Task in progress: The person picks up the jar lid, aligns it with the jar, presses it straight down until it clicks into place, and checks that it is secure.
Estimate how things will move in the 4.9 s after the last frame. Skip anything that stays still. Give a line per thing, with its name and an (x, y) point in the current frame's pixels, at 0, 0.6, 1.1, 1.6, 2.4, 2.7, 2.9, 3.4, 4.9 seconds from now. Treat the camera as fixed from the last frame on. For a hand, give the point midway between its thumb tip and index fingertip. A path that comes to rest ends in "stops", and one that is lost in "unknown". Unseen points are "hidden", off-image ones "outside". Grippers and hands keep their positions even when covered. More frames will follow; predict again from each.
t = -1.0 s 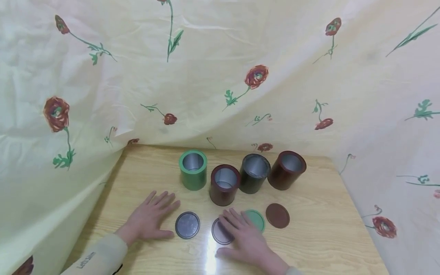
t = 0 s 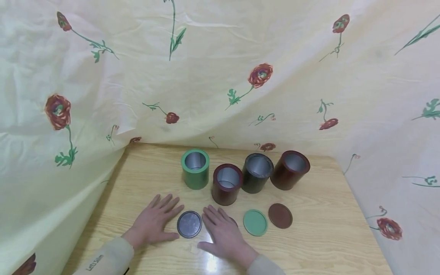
black round lid: (189, 224) (188, 226) (188, 228) (187, 230) (185, 221) (186, 216) (189, 212) (203, 197) (251, 163)
left hand: (188, 221) (190, 223) (190, 227) (189, 229) (184, 222) (186, 216) (188, 212) (202, 197) (250, 162)
right hand: (207, 229) (203, 228) (202, 228) (200, 230) (199, 223) (201, 217) (204, 212) (219, 198) (266, 166)

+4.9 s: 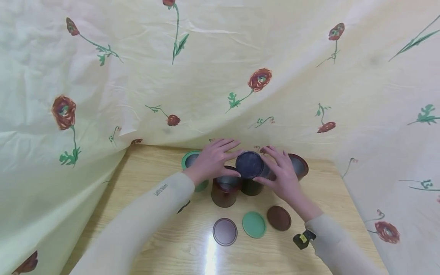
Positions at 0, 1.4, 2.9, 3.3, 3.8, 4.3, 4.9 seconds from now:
left hand: (249, 164) (260, 165) stops
right hand: (264, 168) (273, 169) (272, 169) (270, 166) (270, 168) stops

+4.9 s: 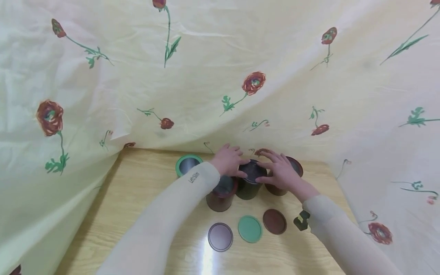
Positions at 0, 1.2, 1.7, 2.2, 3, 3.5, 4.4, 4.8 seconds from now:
left hand: (255, 169) (228, 181) (213, 201) (207, 220) (216, 231) (218, 232) (221, 235) (221, 236)
right hand: (264, 172) (258, 189) (251, 207) (247, 222) (238, 232) (236, 236) (233, 237) (231, 238)

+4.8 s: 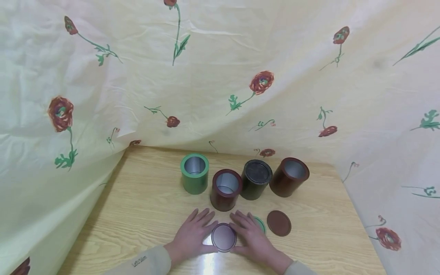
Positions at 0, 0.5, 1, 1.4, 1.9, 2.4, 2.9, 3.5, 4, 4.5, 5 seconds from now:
glossy maroon round lid: (223, 238) (224, 239) (224, 239) (224, 237) (224, 232) (225, 212) (228, 190) (230, 183) stops
left hand: (225, 236) (226, 238) (226, 238) (226, 236) (225, 231) (226, 209) (230, 189) (231, 180) stops
right hand: (236, 238) (235, 240) (236, 239) (237, 237) (238, 233) (240, 212) (245, 191) (245, 182) stops

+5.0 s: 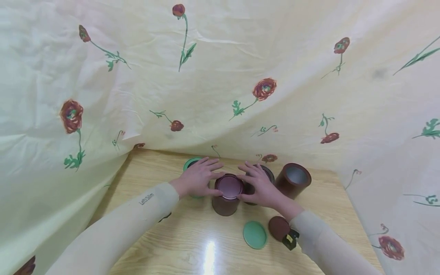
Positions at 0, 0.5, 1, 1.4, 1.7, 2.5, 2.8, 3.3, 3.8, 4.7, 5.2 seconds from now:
left hand: (231, 184) (231, 184) (232, 185) (232, 185) (232, 186) (233, 185) (232, 184) (227, 185) (224, 200) (228, 233) (235, 237)
right hand: (244, 187) (244, 186) (242, 186) (242, 187) (242, 187) (242, 186) (243, 185) (249, 188) (253, 198) (266, 218) (270, 231)

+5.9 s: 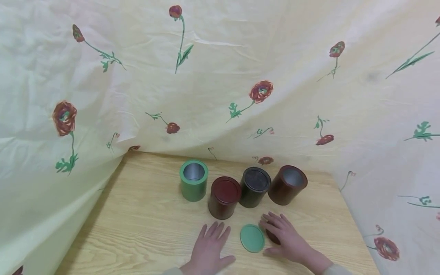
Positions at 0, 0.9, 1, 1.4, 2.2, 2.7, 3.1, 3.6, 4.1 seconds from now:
green round lid: (252, 238) (252, 239) (252, 239) (249, 244) (246, 247) (245, 251) (243, 252) (238, 250) (236, 244)
left hand: (239, 243) (245, 245) (245, 245) (247, 246) (248, 247) (247, 251) (245, 252) (239, 250) (236, 244)
right hand: (268, 238) (265, 240) (264, 240) (262, 244) (257, 247) (256, 250) (254, 251) (251, 249) (250, 245)

